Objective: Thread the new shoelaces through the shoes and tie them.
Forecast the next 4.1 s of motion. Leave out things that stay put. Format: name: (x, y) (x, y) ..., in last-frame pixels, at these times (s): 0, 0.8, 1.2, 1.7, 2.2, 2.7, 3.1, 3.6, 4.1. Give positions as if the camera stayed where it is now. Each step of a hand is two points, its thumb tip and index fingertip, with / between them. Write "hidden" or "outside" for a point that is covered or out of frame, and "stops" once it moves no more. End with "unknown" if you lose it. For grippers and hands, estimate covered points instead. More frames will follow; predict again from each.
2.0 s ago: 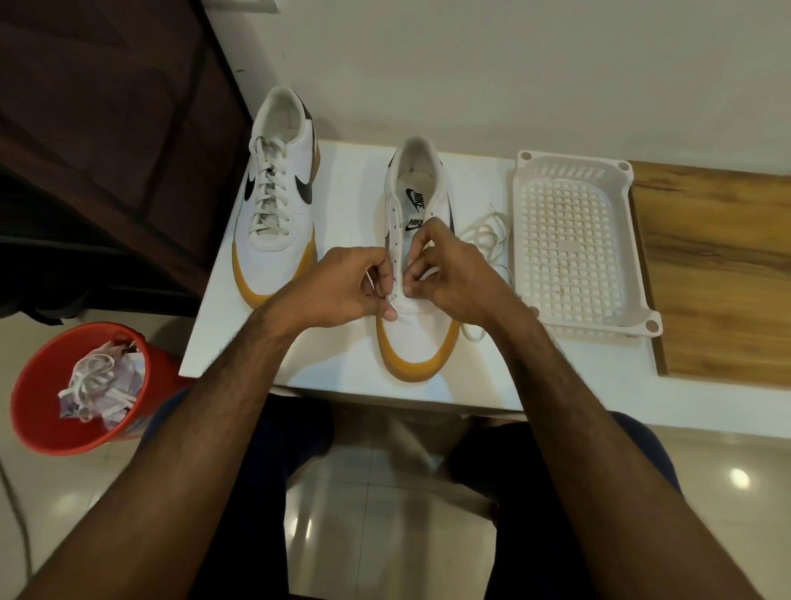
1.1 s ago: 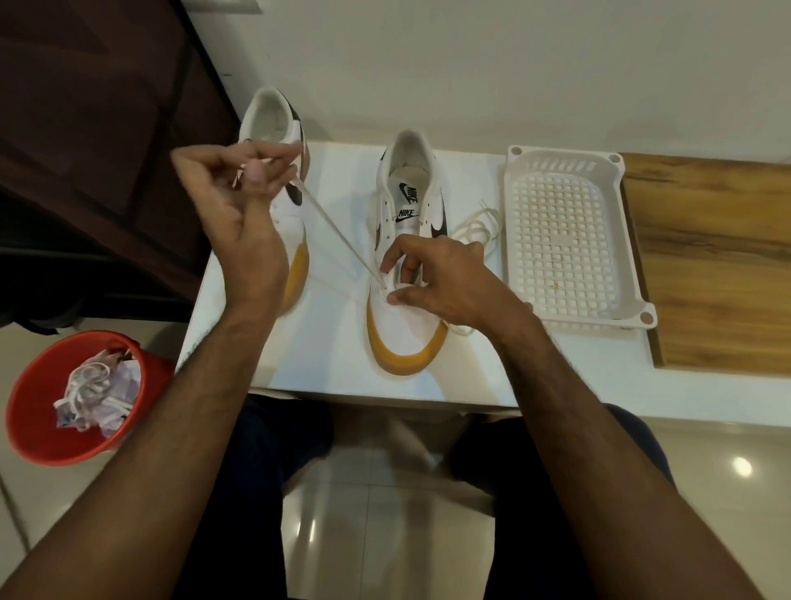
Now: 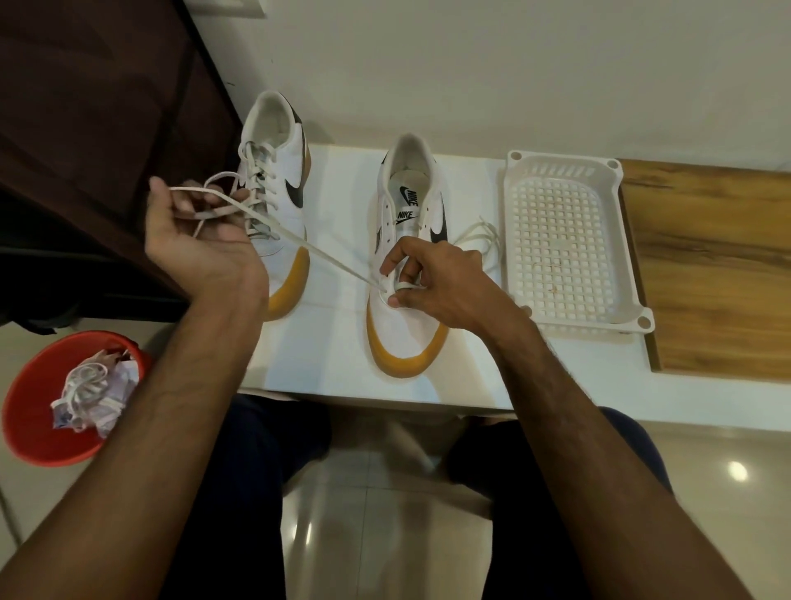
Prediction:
white shoelace: (315, 251) (429, 250) (373, 203) (399, 221) (418, 234) (370, 225) (402, 246) (407, 251) (412, 274)
left hand: (172, 178)/(195, 208) (434, 266)/(430, 268) (278, 180)/(268, 184) (359, 212)/(373, 215) (403, 252)/(411, 240) (318, 206)/(328, 219) (397, 233)/(402, 199) (397, 255)/(403, 236) (407, 277)/(411, 269)
right hand: (384, 298)/(385, 270) (445, 227)/(431, 217) (489, 204)/(475, 197) (433, 227)/(437, 222) (429, 238)/(432, 226) (436, 233)/(437, 243) (431, 246)/(425, 242) (416, 255)/(425, 233) (418, 253)/(437, 251)

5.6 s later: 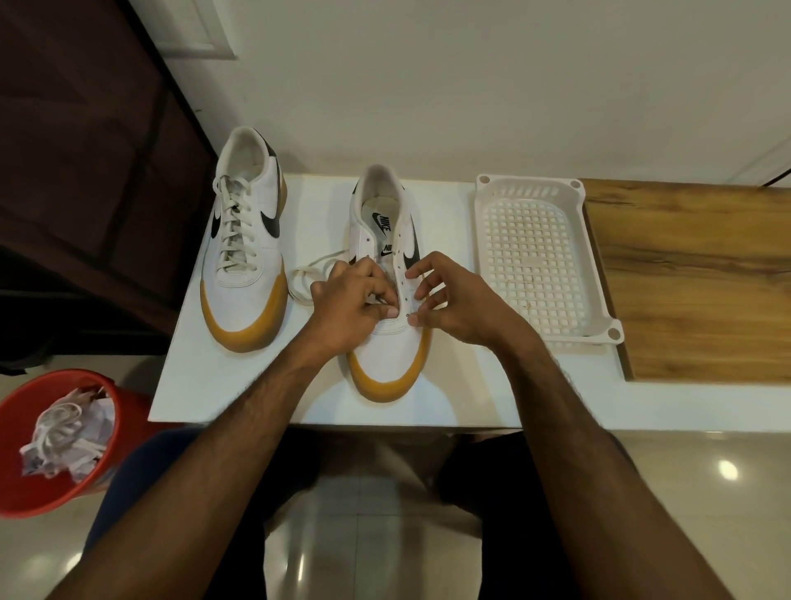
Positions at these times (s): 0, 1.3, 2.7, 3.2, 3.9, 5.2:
white shoelace: (374, 298) (442, 302) (449, 277) (427, 315) (415, 309) (357, 269)
left hand: (397, 308)/(397, 304) (402, 336)/(409, 274) (401, 336)/(406, 273) (400, 335)/(405, 274) (364, 322)/(344, 318) (350, 254)/(335, 280)
right hand: (406, 320)/(409, 278) (494, 223)/(499, 225) (493, 215)/(505, 237) (408, 310)/(414, 320) (396, 322)/(406, 315) (365, 274)/(357, 273)

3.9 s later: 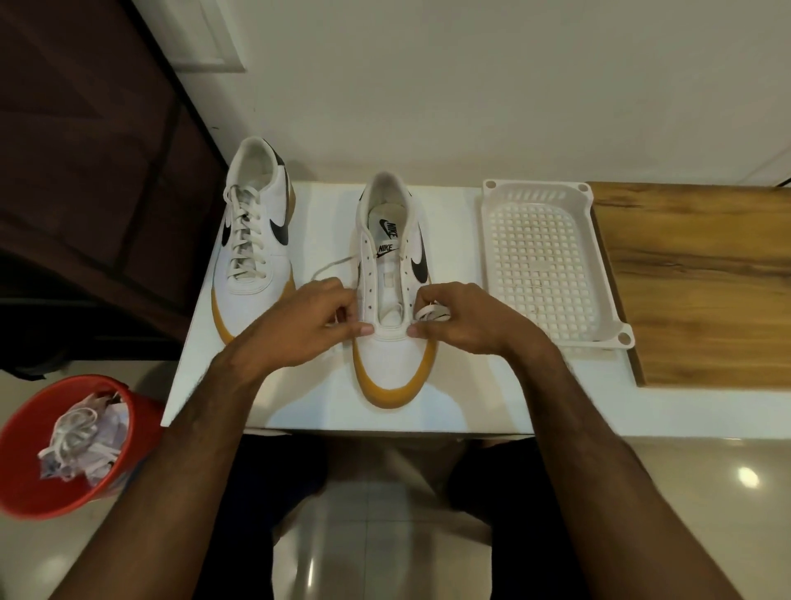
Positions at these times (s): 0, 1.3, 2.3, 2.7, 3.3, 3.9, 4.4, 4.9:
white shoelace: (423, 315) (365, 277) (327, 253) (320, 253) (294, 336) (403, 301) (419, 307) (426, 311)
left hand: (372, 329)/(352, 324) (358, 262)/(344, 287) (183, 213)/(174, 195) (174, 226)/(162, 206) (263, 212)/(255, 182) (393, 303)/(403, 294) (406, 299)/(407, 292) (416, 295)/(412, 289)
right hand: (404, 328)/(414, 321) (373, 281)/(365, 280) (405, 265)/(409, 274) (418, 271)/(418, 281) (330, 345)/(311, 326) (411, 284)/(425, 287) (420, 286)/(425, 289) (428, 314)/(431, 306)

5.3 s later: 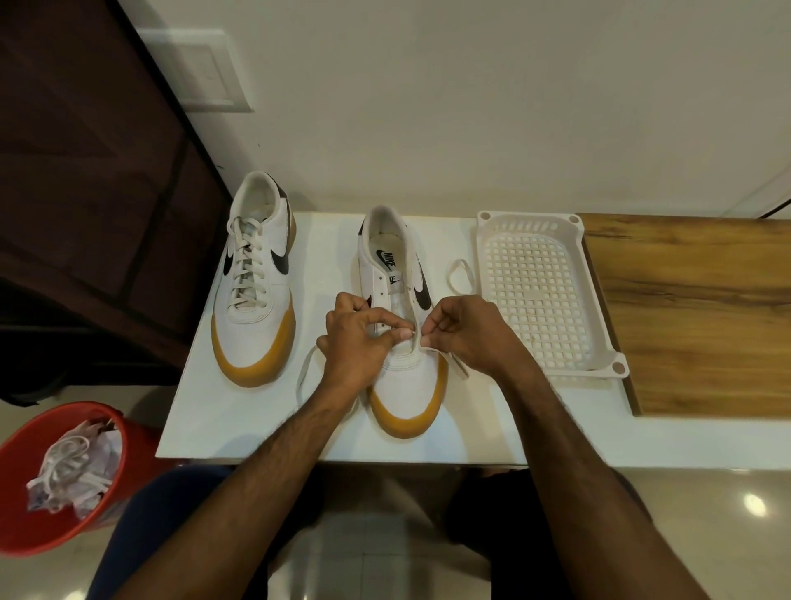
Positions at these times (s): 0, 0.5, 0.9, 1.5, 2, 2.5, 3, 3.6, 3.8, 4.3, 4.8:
white sneaker with yellow sole: (400, 320) (399, 321) (401, 321) (374, 326) (373, 325) (406, 315) (405, 316) (396, 320) stops
white shoelace: (423, 341) (438, 344) (453, 330) (443, 321) (413, 351) (439, 317) (438, 340) (435, 347) (438, 348) (401, 338) (391, 341)
left hand: (413, 328)/(408, 322) (411, 335)/(406, 291) (387, 304)/(403, 285) (373, 302)/(366, 270) (372, 300)/(347, 255) (376, 316)/(364, 303) (402, 355)/(393, 345) (369, 323)/(369, 314) (367, 327)/(369, 322) (376, 350)/(379, 348) (386, 353)/(383, 345)
right hand: (426, 342)/(427, 335) (437, 315)/(442, 315) (449, 288)/(454, 288) (469, 273)/(469, 276) (392, 341)/(405, 345) (428, 287)/(433, 296) (420, 311)/(431, 299) (421, 318)/(422, 305) (417, 311)/(423, 311) (387, 346)/(385, 332) (388, 340)/(389, 334)

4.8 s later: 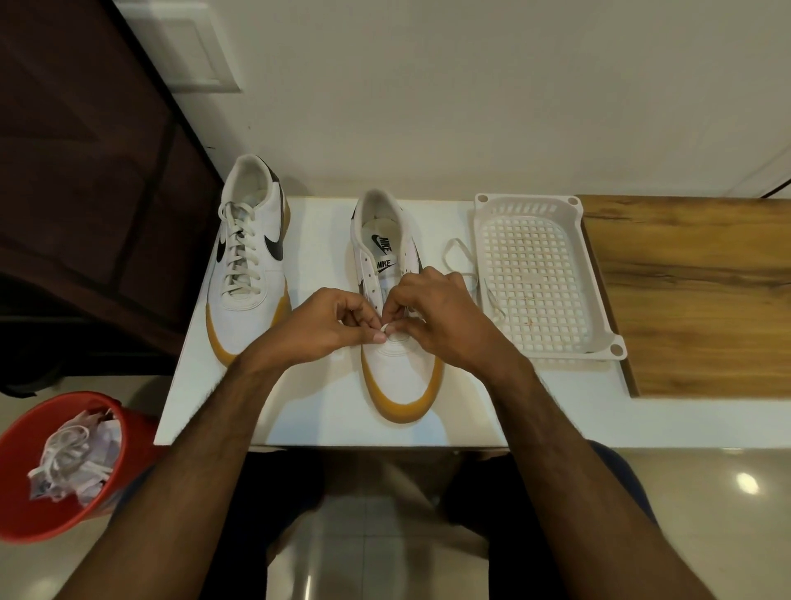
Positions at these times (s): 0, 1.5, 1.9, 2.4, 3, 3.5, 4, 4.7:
white shoelace: (388, 327) (444, 326) (423, 331) (428, 325) (448, 305) (480, 296) (421, 285) (381, 241)
left hand: (383, 339)/(380, 331) (377, 335)/(376, 334) (380, 344)/(380, 335) (388, 340)/(380, 333) (430, 327)/(426, 308) (443, 299)/(438, 302) (386, 272)/(378, 235) (275, 225)/(312, 234)
right hand: (385, 325)/(386, 319) (421, 316)/(431, 314) (431, 332)/(427, 326) (441, 316)/(439, 319) (459, 278)/(453, 277) (538, 222)/(542, 208) (450, 270)/(443, 264) (479, 258)/(477, 256)

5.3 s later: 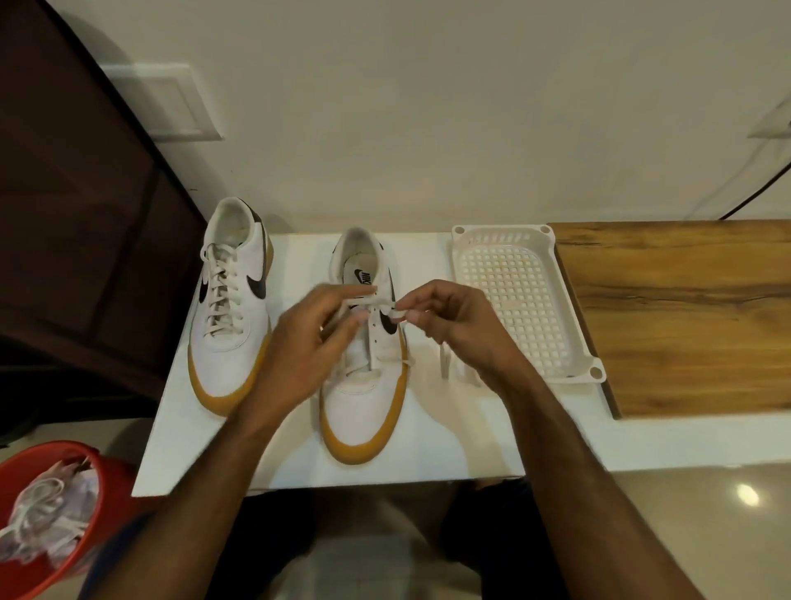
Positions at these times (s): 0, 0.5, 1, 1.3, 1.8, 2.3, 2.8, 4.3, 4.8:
white shoelace: (388, 310) (376, 298) (429, 347) (426, 377) (409, 391) (401, 389) (402, 389) (345, 364) (345, 364)
left hand: (363, 312)/(371, 292) (339, 300)/(313, 321) (456, 424)/(464, 384) (383, 331)/(393, 321) (372, 337)/(364, 315) (352, 327)/(354, 321) (353, 331)/(348, 321) (334, 365)/(340, 329) (335, 367)/(333, 359)
right hand: (411, 315)/(404, 309) (440, 295)/(434, 289) (474, 268)/(485, 262) (439, 281)/(464, 263) (363, 338)/(379, 320) (369, 344)/(369, 321) (362, 335)/(356, 330) (347, 353)/(340, 350) (352, 355)/(345, 329)

